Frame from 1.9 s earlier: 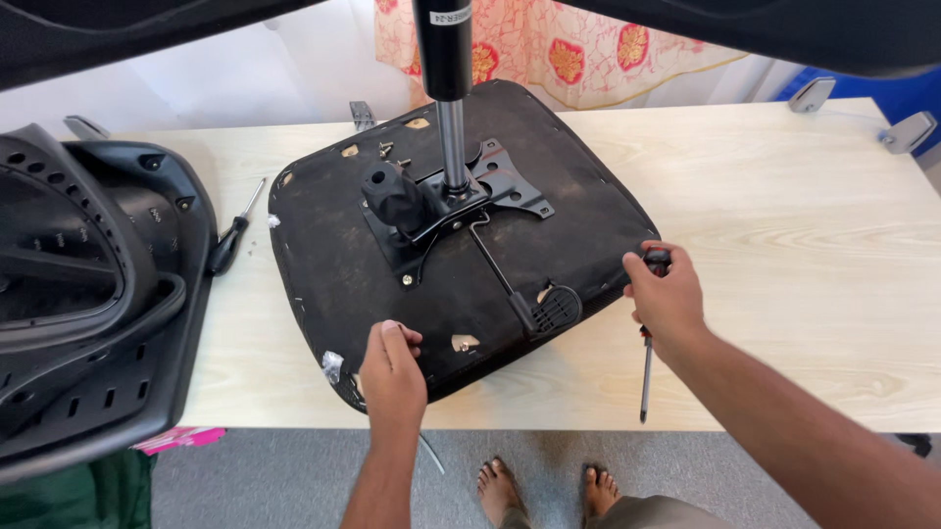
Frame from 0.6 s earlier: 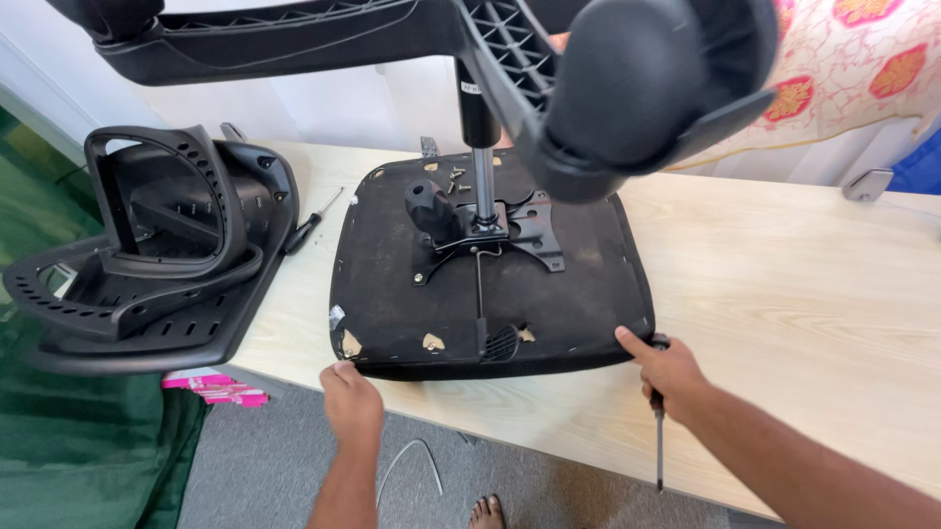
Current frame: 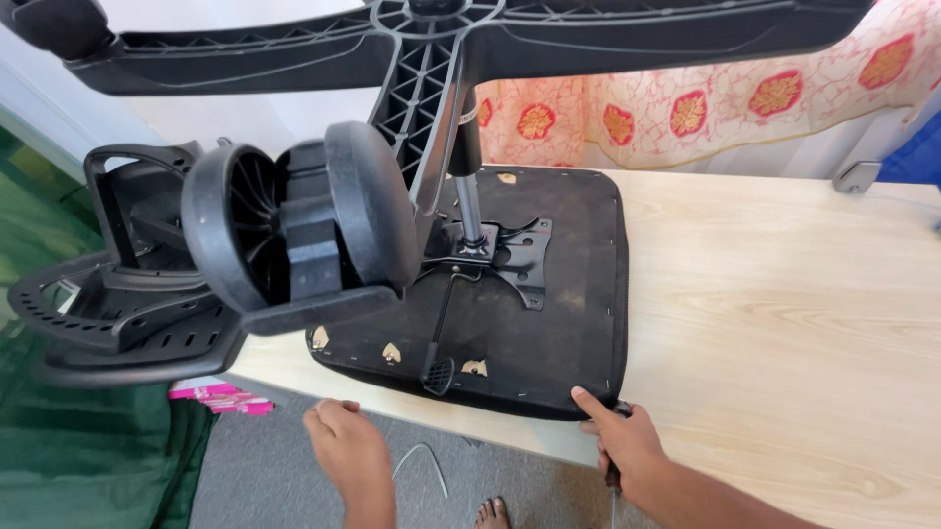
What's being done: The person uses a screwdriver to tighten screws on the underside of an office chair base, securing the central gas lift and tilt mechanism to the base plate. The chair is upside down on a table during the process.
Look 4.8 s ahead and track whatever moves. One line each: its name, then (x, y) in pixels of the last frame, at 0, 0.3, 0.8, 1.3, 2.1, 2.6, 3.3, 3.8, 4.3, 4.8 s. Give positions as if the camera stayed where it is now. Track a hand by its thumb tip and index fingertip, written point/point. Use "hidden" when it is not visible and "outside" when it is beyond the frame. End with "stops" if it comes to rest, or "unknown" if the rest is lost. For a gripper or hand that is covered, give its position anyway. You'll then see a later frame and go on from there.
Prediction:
black office chair seat with gas lift: (473, 287) (471, 280) (470, 284) (477, 287) (494, 290) (485, 287) stops
black star-shaped chair base with casters: (434, 29) (434, 38) (417, 29) (427, 25) (456, 30) (454, 73) (259, 218) stops
red and black screwdriver: (615, 473) (640, 419) (650, 393) (643, 406) (644, 423) (639, 396) (605, 345) (573, 328) (548, 326) (545, 318)
small silver screw: hidden hidden hidden hidden hidden hidden hidden (456, 378) (447, 371) (434, 375)
left hand: (327, 407)/(352, 409) (412, 441)/(439, 443) (468, 384)/(482, 386) (464, 379)/(477, 378) (472, 366)/(486, 366) (492, 337)/(494, 335) (495, 328)/(500, 322) (458, 382)/(459, 374) (446, 373)/(444, 372) (438, 376)/(437, 374)
right hand: (577, 391)/(602, 419) (604, 335)/(630, 347) (592, 322)/(616, 350) (587, 331)/(611, 357) (594, 343)/(621, 372) (613, 313)/(618, 337) (591, 268)/(599, 285) (607, 264)/(599, 280) (571, 271)/(556, 293) (557, 278)/(542, 299)

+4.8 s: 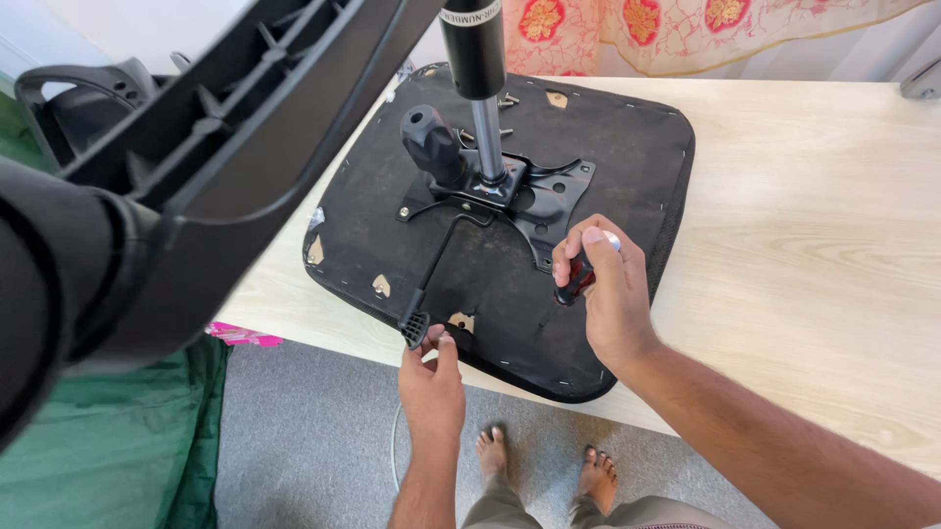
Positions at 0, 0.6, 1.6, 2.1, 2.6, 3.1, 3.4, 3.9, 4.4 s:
black star-shaped chair base with casters: (279, 103) (279, 103) outside outside outside stops
red and black screwdriver: (576, 279) (531, 264) (707, 139) (697, 171) (572, 262) (491, 273) (483, 270) (480, 277) (483, 283)
small silver screw: (443, 335) (477, 323) hidden hidden hidden (462, 326) (461, 325) (462, 328) (465, 332)
left hand: (447, 337)/(445, 333) (474, 333)/(474, 327) (465, 320)/(464, 322) (460, 326)/(464, 324) (457, 324)/(462, 324) (454, 329)/(458, 329) (456, 332)/(457, 332) (460, 332)/(461, 330) (470, 341)/(467, 336)
right hand: (592, 231)/(573, 256) (547, 200)/(529, 227) outside (790, 5)/(783, 17) (611, 170)/(602, 170) (512, 225)/(502, 243) (496, 225)/(488, 242) (483, 236)/(475, 257) (490, 245)/(483, 266)

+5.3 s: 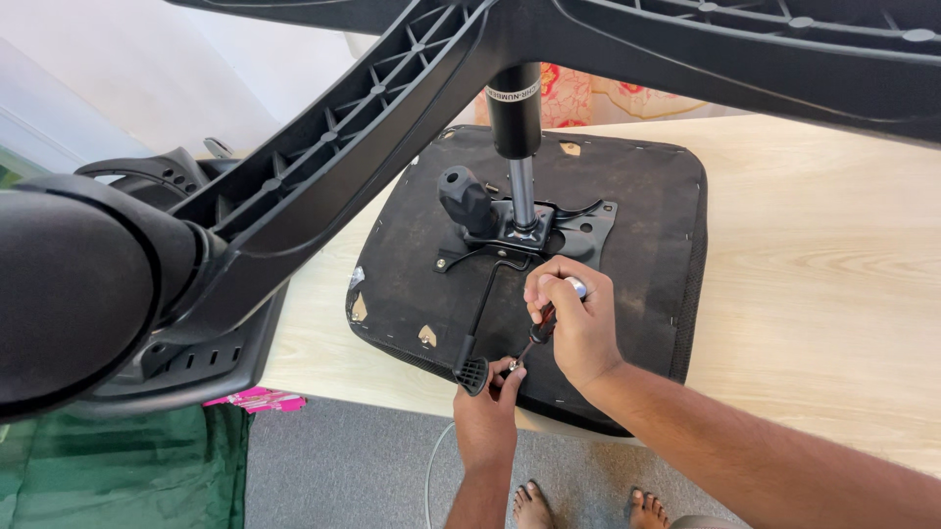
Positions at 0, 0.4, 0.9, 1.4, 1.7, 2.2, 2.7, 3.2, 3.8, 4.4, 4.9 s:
red and black screwdriver: (544, 323) (543, 323) (539, 325) (539, 325) (536, 325) (521, 316) (500, 325) (494, 329) stops
right hand: (545, 284)/(540, 304) (542, 286)/(537, 306) (538, 286)/(533, 308) (538, 288)/(532, 310) (533, 286)/(523, 306) (528, 307)/(499, 266) (475, 341)/(476, 303) (479, 346)/(467, 303) (481, 341)/(457, 296) (468, 340)/(451, 294) (486, 345)/(466, 296)

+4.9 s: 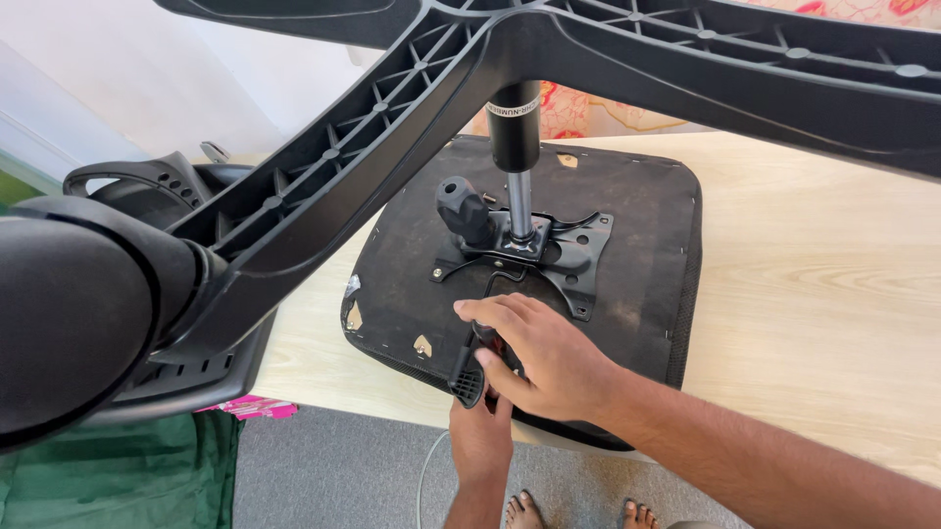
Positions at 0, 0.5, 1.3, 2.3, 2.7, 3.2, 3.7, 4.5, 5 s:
left hand: (511, 387)/(502, 387) (507, 387)/(500, 374) (511, 388)/(502, 380) (508, 387)/(500, 378) (507, 386)/(499, 383) (507, 388)/(496, 384) (506, 383)/(493, 370) (508, 387)/(494, 381) (510, 392)/(498, 392)
right hand: (482, 357)/(463, 307) (484, 364)/(463, 318) (472, 349)/(456, 296) (487, 340)/(458, 294) (486, 354)/(454, 309) (468, 354)/(458, 303) (471, 366)/(457, 321) (475, 358)/(448, 310) (457, 355)/(437, 308)

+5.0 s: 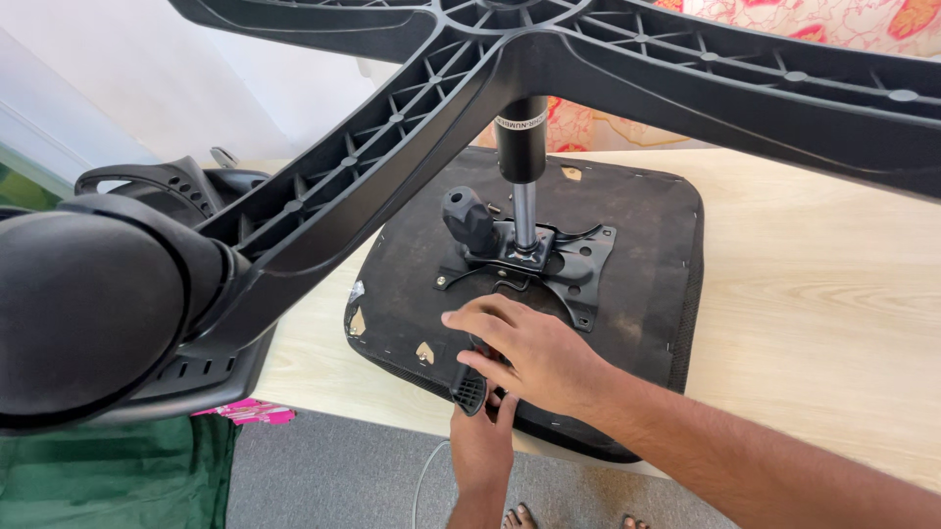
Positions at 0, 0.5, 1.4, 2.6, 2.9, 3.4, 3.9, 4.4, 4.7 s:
right hand: (463, 363)/(444, 316) (478, 371)/(455, 316) (474, 370)/(452, 316) (486, 375)/(459, 332) (473, 367)/(460, 325) (494, 363)/(463, 314) (469, 375)/(453, 334) (487, 375)/(465, 339) (470, 365)/(452, 332)

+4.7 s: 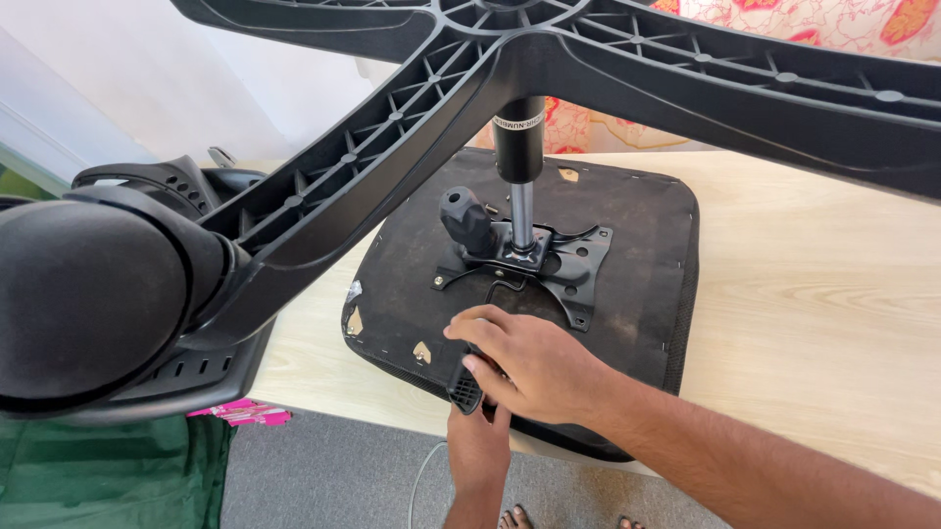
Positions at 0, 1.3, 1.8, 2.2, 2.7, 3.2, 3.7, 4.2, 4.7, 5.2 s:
left hand: (509, 398)/(496, 398) (508, 396)/(498, 390) (511, 393)/(499, 388) stops
right hand: (466, 361)/(448, 329) (462, 363)/(443, 314) (465, 366)/(469, 309) (468, 373)/(452, 324) (468, 369)/(460, 313) (473, 372)/(465, 325) (470, 373)/(454, 329) (471, 375)/(444, 335) (471, 376)/(474, 334) (472, 373)/(450, 334)

